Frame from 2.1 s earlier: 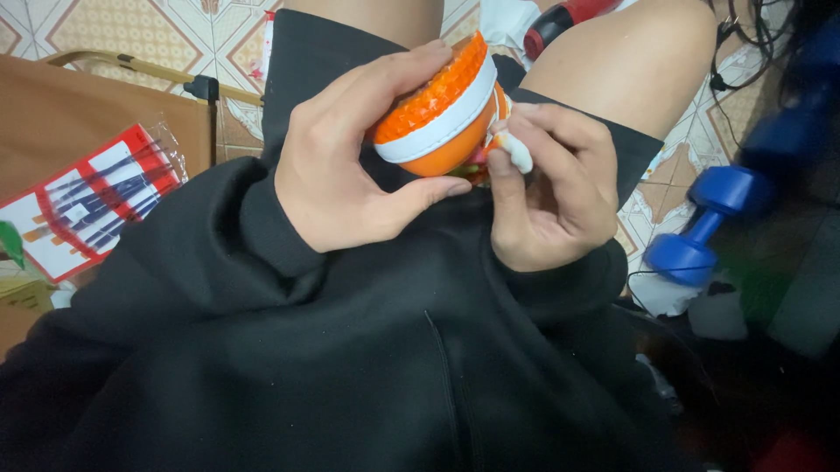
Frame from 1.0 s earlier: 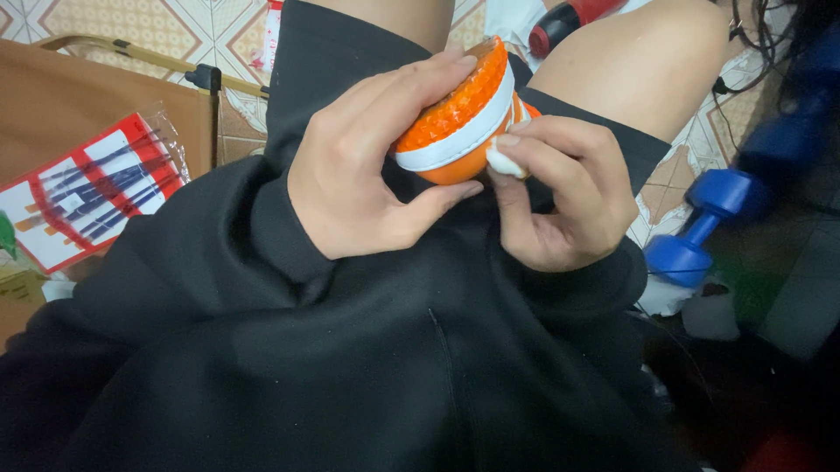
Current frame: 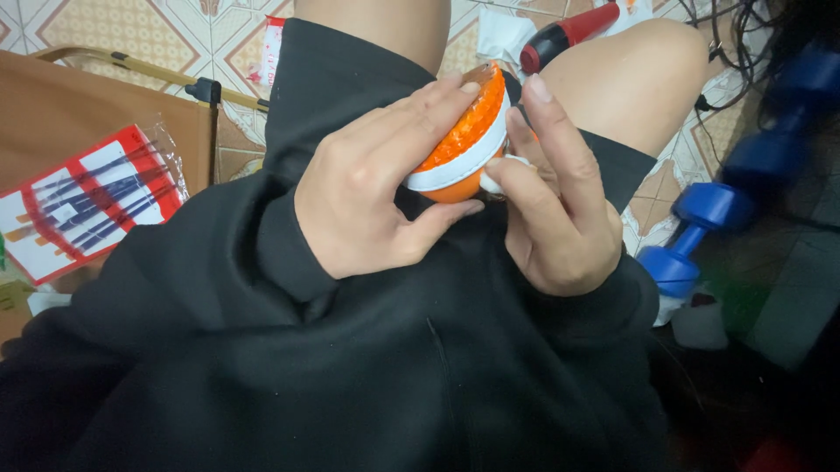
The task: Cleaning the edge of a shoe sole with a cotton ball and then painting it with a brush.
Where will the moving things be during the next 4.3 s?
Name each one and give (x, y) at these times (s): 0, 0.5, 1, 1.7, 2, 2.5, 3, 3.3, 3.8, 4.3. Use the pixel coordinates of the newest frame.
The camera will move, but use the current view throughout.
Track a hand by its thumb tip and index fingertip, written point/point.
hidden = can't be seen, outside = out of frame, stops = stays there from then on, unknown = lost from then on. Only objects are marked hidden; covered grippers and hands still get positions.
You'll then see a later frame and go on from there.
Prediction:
orange and white sneaker: (469, 140) (468, 143) (470, 142) (472, 138) (472, 141) (454, 140) (452, 133) (450, 134) (454, 139) (454, 141)
orange-stained white cotton ball: (496, 177) (492, 184) (483, 186) (491, 179) (479, 186) (546, 172) (503, 164) (476, 162) (474, 170) (467, 174)
left hand: (468, 204)/(475, 87) (468, 206)/(473, 88) (462, 206)/(474, 85) (465, 201)/(476, 83) (461, 193)/(473, 85) (439, 186)/(434, 80) (437, 185)/(430, 81) (443, 186)/(432, 83) (447, 190)/(436, 90) (443, 194)/(451, 86)
right hand: (505, 161)/(496, 155) (505, 168)/(499, 160) (488, 175)/(489, 162) (494, 172)/(494, 162) (486, 178)/(485, 168) (529, 165)/(549, 153) (496, 178)/(517, 146) (475, 178)/(489, 157) (470, 186)/(484, 167) (467, 179)/(475, 163)

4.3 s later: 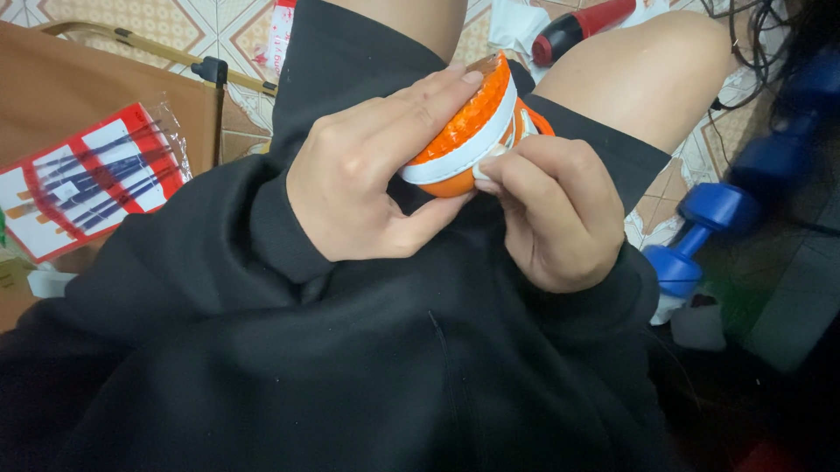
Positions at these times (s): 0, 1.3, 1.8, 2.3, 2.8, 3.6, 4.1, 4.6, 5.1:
orange and white sneaker: (475, 131) (482, 130) (463, 110) (461, 109) (460, 110) (425, 99) (421, 133) (435, 162) (443, 176)
orange-stained white cotton ball: (486, 167) (468, 181) (549, 136) (507, 118) (484, 130) (711, 152) (683, 153) (693, 161) (647, 207)
left hand: (459, 187)/(477, 72) (460, 186)/(479, 69) (444, 150)/(450, 39) (448, 156)/(449, 37) (454, 165)/(456, 43) (377, 107)/outside (315, 81)/outside (303, 133)/(317, 9) (342, 221)/(337, 84)
right hand: (485, 173)/(496, 156) (497, 179)/(487, 163) (554, 140)/(570, 127) (499, 120)/(525, 101) (482, 129)/(493, 112) (709, 156)/(709, 151) (684, 161)/(688, 150) (681, 174)/(709, 149) (638, 215)/(656, 187)

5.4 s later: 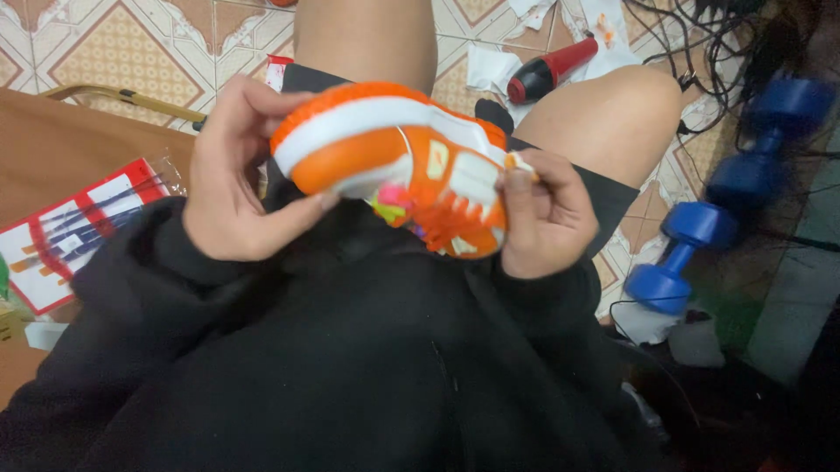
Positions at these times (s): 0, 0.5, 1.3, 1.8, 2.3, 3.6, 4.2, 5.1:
orange and white sneaker: (407, 164) (461, 165) (437, 161) (451, 162) (451, 158) (451, 143) (474, 167) (476, 167)
orange-stained white cotton ball: (520, 164) (589, 192) (455, 152) (478, 173) (471, 172) (647, 232) (550, 203) (495, 194)
left hand: (336, 204)/(307, 119) (394, 232)/(310, 178) (381, 221)/(343, 161) (400, 226)/(373, 164) (402, 225)/(374, 168) (372, 190)/(319, 121) (417, 228)/(381, 170) (421, 241)/(397, 183)
right hand: (515, 175)/(522, 160) (576, 197)/(595, 185) (454, 173)/(463, 149) (472, 182)/(480, 165) (467, 181)/(477, 162) (651, 245)/(649, 233) (534, 208)/(553, 192) (491, 201)/(500, 184)

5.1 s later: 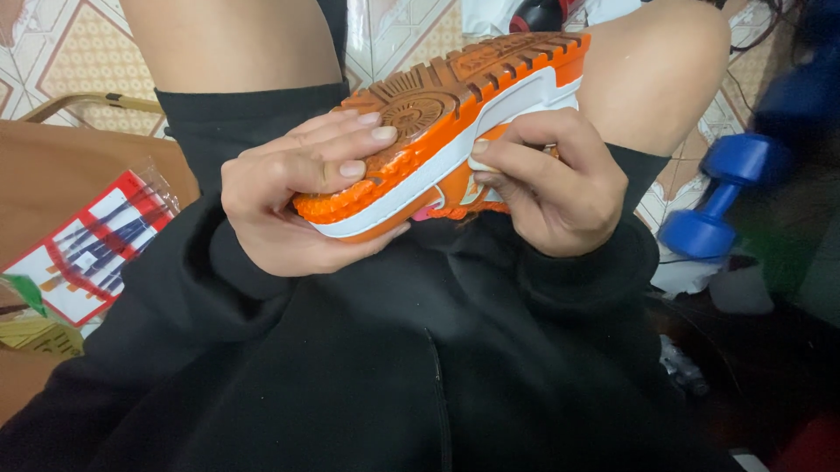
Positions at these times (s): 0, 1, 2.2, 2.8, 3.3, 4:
orange-stained white cotton ball: (480, 157) (479, 165) (479, 185) (479, 175) stops
left hand: (398, 226)/(351, 169) (407, 222)/(358, 166) (414, 231)/(367, 180) (411, 228)/(364, 173) (414, 235)/(371, 185) (410, 233)/(371, 178)
right hand: (478, 165)/(483, 146) (478, 159)/(485, 153) (488, 170)/(499, 168) (484, 169)/(486, 162) stops

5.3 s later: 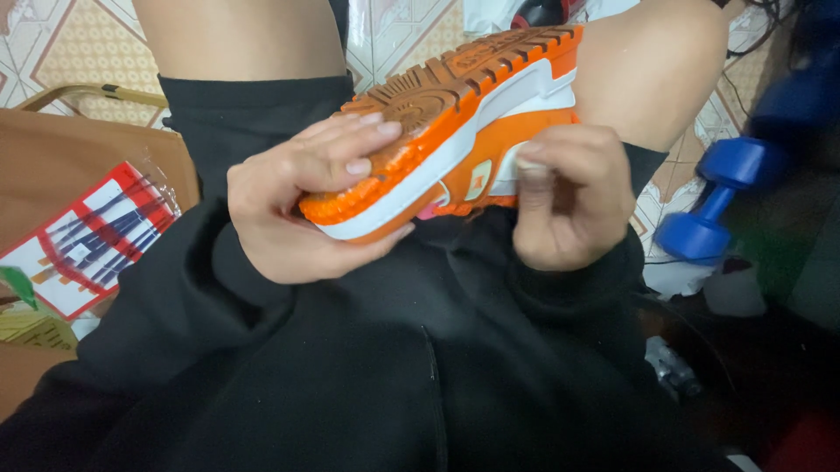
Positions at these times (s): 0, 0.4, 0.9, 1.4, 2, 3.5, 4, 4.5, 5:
orange-stained white cotton ball: (529, 161) (481, 139) (463, 149) (467, 157) (492, 151) (478, 171) (479, 178) (548, 162) (485, 167)
left hand: (405, 225)/(359, 168) (372, 210)/(318, 152) (380, 212)/(334, 156) (388, 217)/(343, 167) (391, 215)/(345, 162) (411, 221)/(365, 179) (416, 224)/(370, 190) (413, 219)/(361, 180) (414, 217)/(359, 176)
right hand: (521, 155)/(532, 147) (475, 149)/(492, 133) (465, 158)/(466, 139) (469, 161)/(466, 153) (483, 152)/(497, 144) (470, 168)/(484, 162) (469, 168)/(486, 169) (524, 155)/(536, 153) (472, 169)/(487, 157)

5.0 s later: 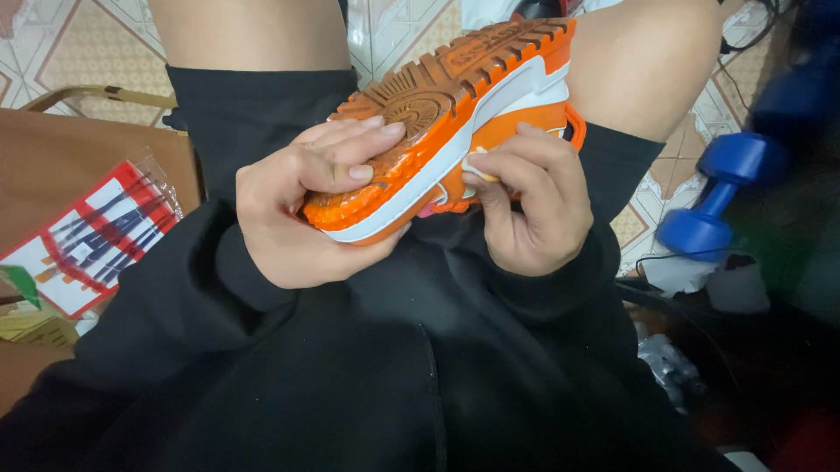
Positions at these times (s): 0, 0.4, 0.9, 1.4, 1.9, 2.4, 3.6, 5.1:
orange and white sneaker: (453, 125) (457, 125) (451, 126) (435, 115) (427, 114) (424, 116) (430, 113) (433, 104)
orange-stained white cotton ball: (478, 168) (475, 175) (456, 194) (518, 136) (452, 125) (447, 137) (472, 109) (414, 119)
left hand: (408, 218)/(352, 177) (413, 222)/(356, 185) (410, 218)/(355, 179) (367, 196)/(314, 129) (359, 185)/(302, 116) (365, 185)/(306, 124) (401, 134)/(339, 67) (393, 138)/(387, 70)
right hand: (465, 170)/(480, 158) (463, 173)/(479, 159) (472, 174)/(480, 174) (497, 136)/(523, 119) (449, 131)/(458, 110) (449, 145)/(449, 126) (464, 116)/(470, 96) (423, 132)/(415, 115)

